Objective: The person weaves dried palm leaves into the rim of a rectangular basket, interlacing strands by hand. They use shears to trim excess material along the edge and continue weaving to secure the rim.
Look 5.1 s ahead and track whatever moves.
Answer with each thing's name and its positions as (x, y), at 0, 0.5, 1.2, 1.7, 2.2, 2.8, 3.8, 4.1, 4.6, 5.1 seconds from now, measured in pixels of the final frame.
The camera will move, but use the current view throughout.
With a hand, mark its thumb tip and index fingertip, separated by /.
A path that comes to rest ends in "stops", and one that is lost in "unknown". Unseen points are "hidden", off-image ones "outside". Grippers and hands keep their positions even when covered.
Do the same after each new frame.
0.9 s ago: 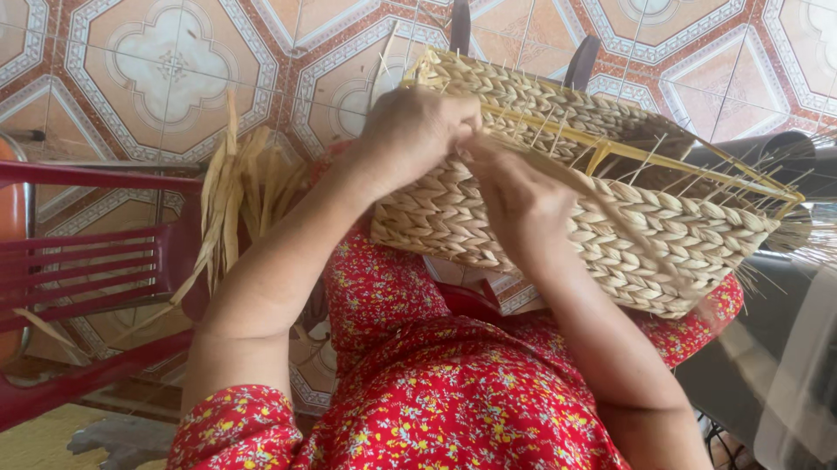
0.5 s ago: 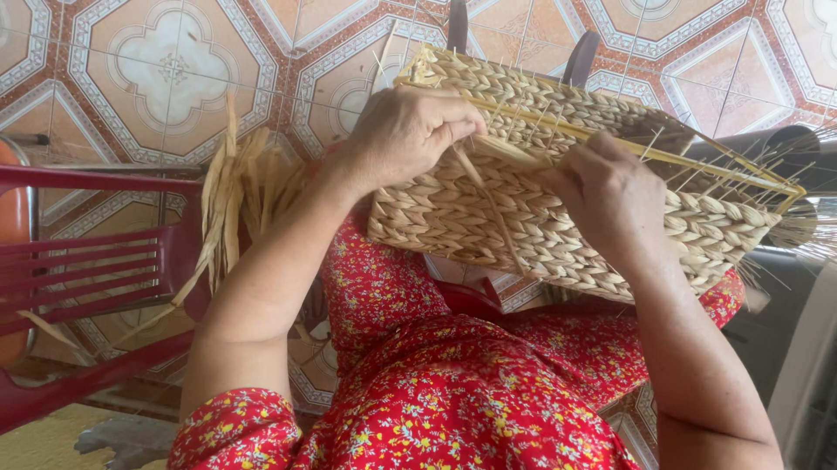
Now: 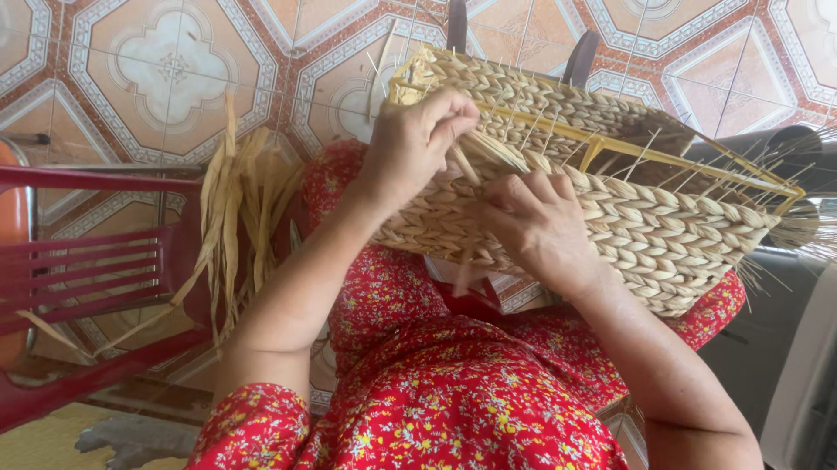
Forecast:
rectangular woven basket: (575, 185) (573, 187) (573, 187) (573, 188) (571, 185) (568, 184) (571, 186) (562, 184) (570, 184) (551, 177)
long dried palm leaf strand: (471, 215) (484, 151) (532, 238) (522, 182) (582, 137) (508, 209) (541, 132) (553, 201) (558, 207) (565, 212)
short dried palm leaf strand: (500, 151) (509, 153) (521, 156) (530, 163) (532, 164) (533, 164) (544, 151) (547, 147) (555, 172) (567, 167)
left hand: (478, 112)/(475, 121) (475, 124)/(467, 130) (489, 115)/(491, 124) (488, 138)/(491, 147) (481, 129)/(483, 121) (504, 141)/(510, 150) (502, 140)/(499, 146) (516, 131)/(514, 144) (418, 115)/(423, 104) (392, 107)/(383, 111)
right hand: (491, 219)/(477, 208) (509, 147)/(495, 133) (545, 173)/(563, 171) (527, 191)/(528, 187) (508, 139)/(505, 121) (565, 184)/(583, 177) (519, 146)/(517, 142) (559, 166)/(575, 144) (583, 186)/(602, 190) (599, 179)/(613, 197)

